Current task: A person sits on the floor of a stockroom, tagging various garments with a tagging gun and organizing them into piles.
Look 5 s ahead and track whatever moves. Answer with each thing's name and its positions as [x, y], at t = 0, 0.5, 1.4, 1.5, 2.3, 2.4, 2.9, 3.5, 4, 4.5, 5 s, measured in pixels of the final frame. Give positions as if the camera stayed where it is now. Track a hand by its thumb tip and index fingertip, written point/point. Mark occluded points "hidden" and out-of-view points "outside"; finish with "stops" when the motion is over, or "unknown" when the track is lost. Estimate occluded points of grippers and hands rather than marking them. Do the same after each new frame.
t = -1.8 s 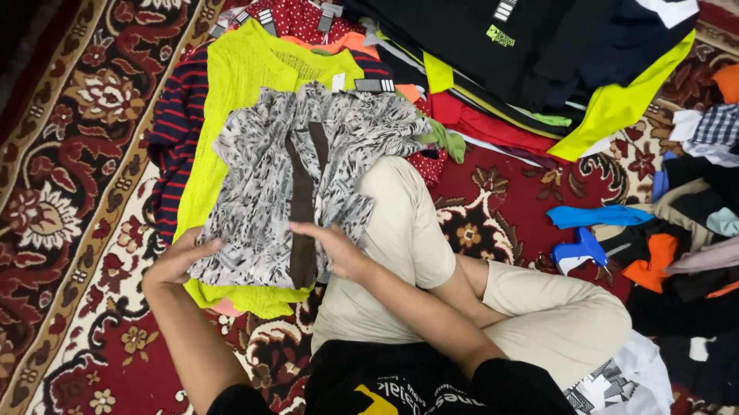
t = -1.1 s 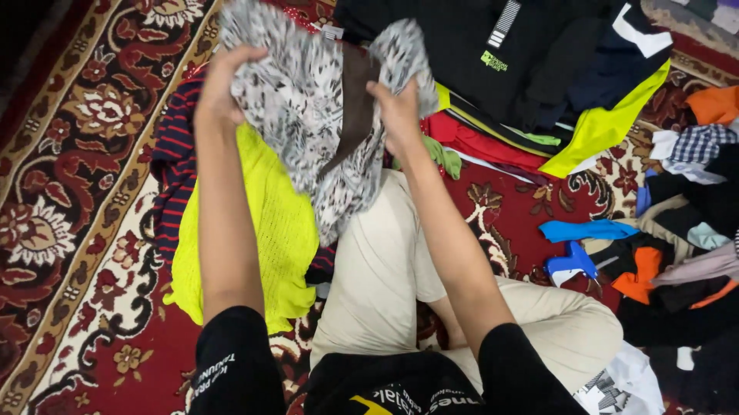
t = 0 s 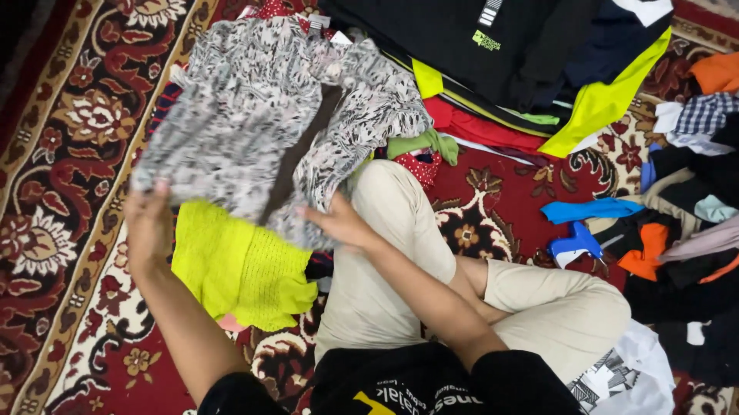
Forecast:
grey and white patterned blouse with brown panel: [271, 133] [264, 165] [268, 176] [273, 178] [261, 177] [259, 179] [270, 176] [270, 173] [382, 109] stops
left hand: [165, 185]/[163, 168] [195, 246]/[185, 262] [285, 106]/[265, 72] [284, 103]/[264, 85] [332, 63]/[334, 55] [324, 61]/[330, 52] [297, 88]/[298, 80] [282, 82]/[268, 60] [279, 93]/[267, 68] [335, 174]/[329, 152] [413, 164]/[404, 153]
right hand: [303, 213]/[303, 193] [282, 269]/[302, 280] [327, 136]/[323, 93] [345, 137]/[354, 101] [346, 135]/[357, 102] [346, 134]/[357, 102] [347, 134]/[359, 102] [332, 130]/[342, 85] [332, 123]/[347, 85] [364, 157]/[356, 136] [412, 196]/[406, 180]

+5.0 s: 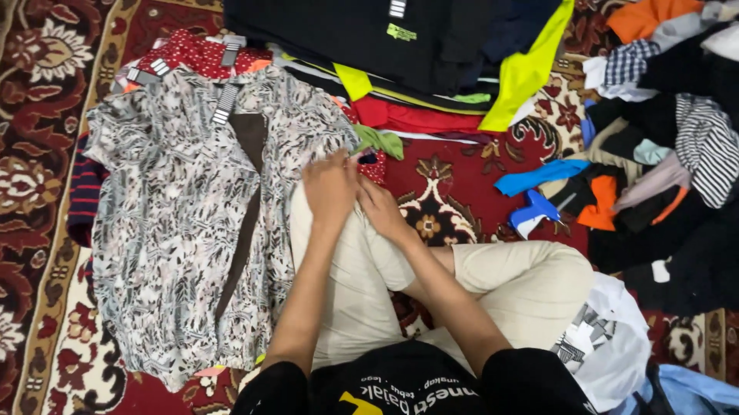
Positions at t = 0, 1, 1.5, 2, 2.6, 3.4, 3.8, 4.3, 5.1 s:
left hand: [354, 162]/[344, 153] [467, 240]/[461, 240] [552, 248]/[567, 245] [580, 238]/[596, 232] [580, 240]/[598, 236] [625, 241]/[638, 237] [624, 235]/[637, 230] [613, 227]/[625, 218] [696, 218]/[717, 205]
right hand: [360, 192]/[353, 179] [509, 240]/[505, 239] [609, 245]/[628, 237] [644, 240]/[660, 241] [663, 241]/[675, 237] [702, 197]/[713, 181] outside [708, 202]/[715, 191] outside

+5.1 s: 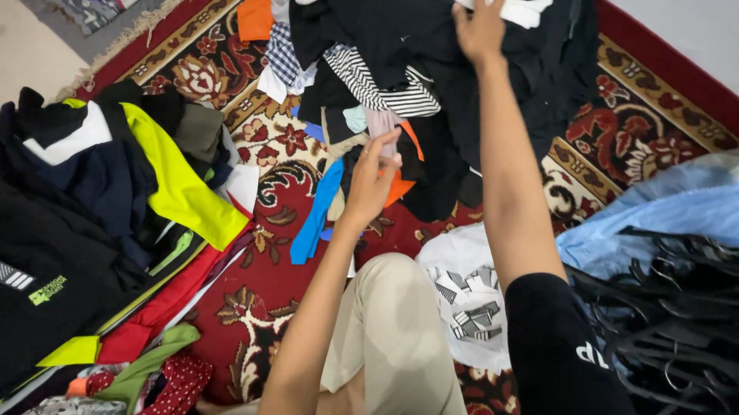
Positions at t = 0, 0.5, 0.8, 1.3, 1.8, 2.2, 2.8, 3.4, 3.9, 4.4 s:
black pinstriped garment with orange flowers: hidden [472, 8] [377, 112] [318, 229] [256, 363] [263, 380] outside outside outside outside
left hand: [396, 161]/[398, 133] [382, 163]/[380, 139] [315, 150]/[343, 144] [282, 241]/[294, 228] [174, 391]/[212, 355] [172, 405]/[180, 399] outside outside outside outside
right hand: [458, 8]/outside [445, 27]/[429, 29] [368, 226]/[360, 233] [340, 196]/[342, 196] [304, 287]/[295, 289] [303, 315]/[302, 311] [323, 368]/[323, 321] outside/[363, 414] [283, 389]/[278, 365] [254, 384]/[262, 373]

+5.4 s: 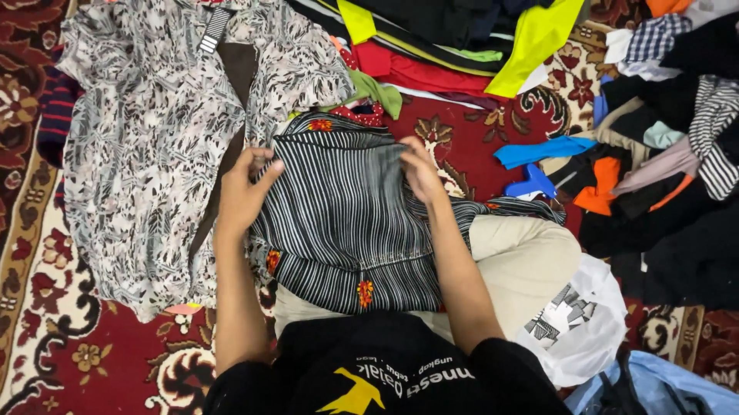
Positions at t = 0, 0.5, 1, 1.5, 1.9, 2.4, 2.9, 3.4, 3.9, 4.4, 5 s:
black pinstriped garment with orange flowers: [344, 219] [336, 215] [328, 225] [334, 215] [331, 223] [342, 228] [355, 218] [353, 220] [348, 218] [347, 216] [329, 215]
left hand: [282, 163]/[271, 157] [237, 183]/[229, 174] [268, 155]/[265, 150] [237, 162]/[240, 162] [234, 191]/[234, 185] [272, 152]/[267, 152] [342, 164]/[332, 154] [330, 192]/[332, 192] [352, 157]/[340, 169] [314, 134]/[303, 108] [257, 194]/[235, 190]
right hand: [397, 153]/[398, 138] [398, 146]/[404, 123] [341, 158]/[336, 129] [362, 163]/[379, 118] [385, 205]/[391, 182] [379, 186]/[384, 176] [404, 170]/[422, 136] [375, 188]/[388, 148] [390, 195]/[412, 144] [360, 180]/[370, 139] [353, 149]/[358, 129]

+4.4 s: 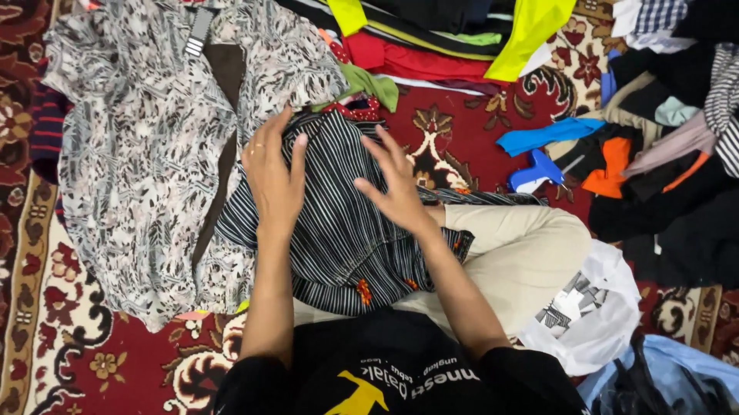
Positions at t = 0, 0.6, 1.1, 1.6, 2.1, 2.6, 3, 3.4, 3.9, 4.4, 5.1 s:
black pinstriped garment with orange flowers: [341, 217] [324, 216] [309, 223] [327, 221] [335, 218] stops
left hand: [301, 135]/[288, 109] [249, 198]/[226, 194] [190, 210]/[168, 216] [338, 140]/[330, 137] [342, 157]/[326, 151] [340, 162]/[320, 162] [348, 182]/[322, 182] [324, 161]/[322, 174] [329, 164]/[330, 162] [351, 169]/[314, 120] [342, 159]/[328, 124]
right hand: [353, 179]/[361, 137] [346, 147]/[350, 125] [340, 184]/[346, 135] [370, 166]/[377, 156] [374, 161]/[384, 152] [371, 182]/[381, 174] [368, 188]/[377, 181] [372, 187]/[383, 180] [359, 176]/[366, 163] [367, 166]/[368, 154] [371, 162]/[371, 151]

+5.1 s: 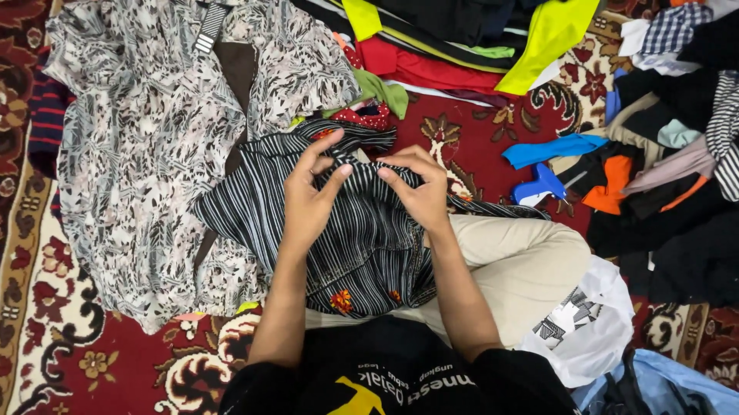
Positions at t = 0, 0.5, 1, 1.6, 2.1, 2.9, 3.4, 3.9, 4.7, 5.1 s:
black pinstriped garment with orange flowers: [344, 228] [344, 230] [343, 231] [340, 219] [345, 215] [328, 217] [326, 227] [335, 230] [337, 224] [335, 219]
left hand: [351, 166]/[339, 129] [370, 182]/[350, 123] [371, 183]/[370, 137] [322, 194]/[312, 177] [276, 155]/[260, 125] [244, 147]/[233, 154] [287, 172]/[279, 164] [335, 199]/[327, 197] [311, 162]/[302, 154] [306, 153]/[301, 154]
right hand: [378, 169]/[380, 158] [377, 177]/[383, 165] [372, 167]/[374, 157] [409, 141]/[410, 135] [420, 126]/[420, 121] [347, 128]/[352, 127] [293, 188]/[289, 110] [353, 187]/[359, 184] [332, 162]/[332, 156] [329, 164]/[338, 150]

